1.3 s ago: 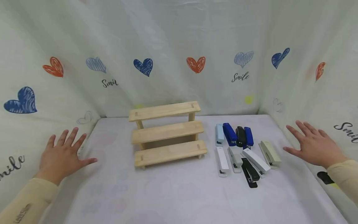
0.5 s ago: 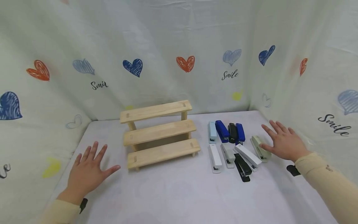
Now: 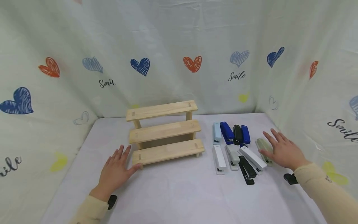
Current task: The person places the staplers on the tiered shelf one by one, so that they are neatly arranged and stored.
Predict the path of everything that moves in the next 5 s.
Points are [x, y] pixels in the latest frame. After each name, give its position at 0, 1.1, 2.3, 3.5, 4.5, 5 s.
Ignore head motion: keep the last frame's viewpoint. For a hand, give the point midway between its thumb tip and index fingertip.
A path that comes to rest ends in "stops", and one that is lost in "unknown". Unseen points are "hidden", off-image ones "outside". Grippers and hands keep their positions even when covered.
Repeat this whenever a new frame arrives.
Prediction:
right hand: [262, 144] [260, 146] [265, 150] [265, 151] [264, 150] [266, 142]

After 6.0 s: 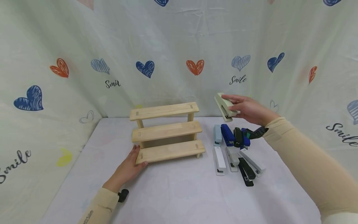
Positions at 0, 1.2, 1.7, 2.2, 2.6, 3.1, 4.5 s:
pale green stapler: [225, 106] [156, 111] [154, 111] [150, 112] [145, 112] stops
right hand: [224, 102] [151, 105] [147, 108] [143, 107] [138, 108] [139, 108] [253, 151]

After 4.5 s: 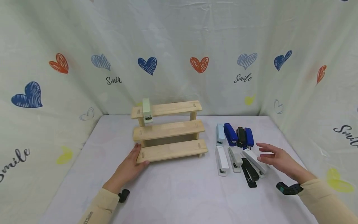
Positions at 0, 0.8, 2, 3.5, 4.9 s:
white stapler: [255, 161] [255, 162] [256, 163] [257, 164] [242, 132]
right hand: [257, 152] [255, 162] [256, 162] [257, 163] [241, 127]

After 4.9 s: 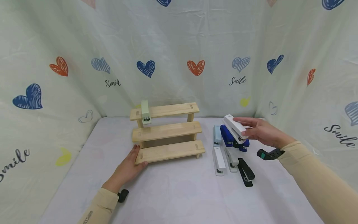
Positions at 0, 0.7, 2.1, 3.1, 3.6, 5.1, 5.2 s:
white stapler: [235, 129] [190, 107] [167, 108] stops
right hand: [236, 127] [188, 103] [163, 104] [162, 103] [163, 103] [246, 164] [245, 165]

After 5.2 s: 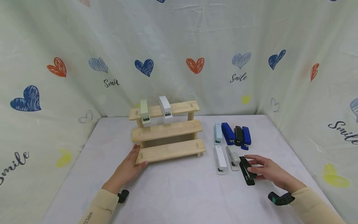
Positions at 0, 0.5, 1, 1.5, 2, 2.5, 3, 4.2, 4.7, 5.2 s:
large black stapler: [248, 170] [248, 171] [248, 171] [248, 171] [248, 171] [248, 170] [249, 168] [252, 153] [237, 127] [206, 111]
right hand: [246, 164] [246, 165] [245, 166] [246, 166] [246, 166] [247, 164] [248, 163] [252, 148] [236, 121] [205, 104]

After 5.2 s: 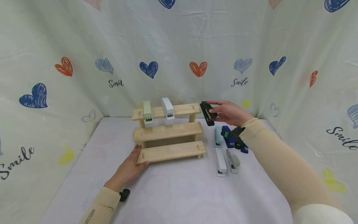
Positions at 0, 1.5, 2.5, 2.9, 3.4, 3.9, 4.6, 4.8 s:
large black stapler: [208, 113] [187, 109] [184, 109] stops
right hand: [207, 106] [183, 103] [181, 103] [180, 103] [180, 103] [180, 103] [190, 101] [205, 112]

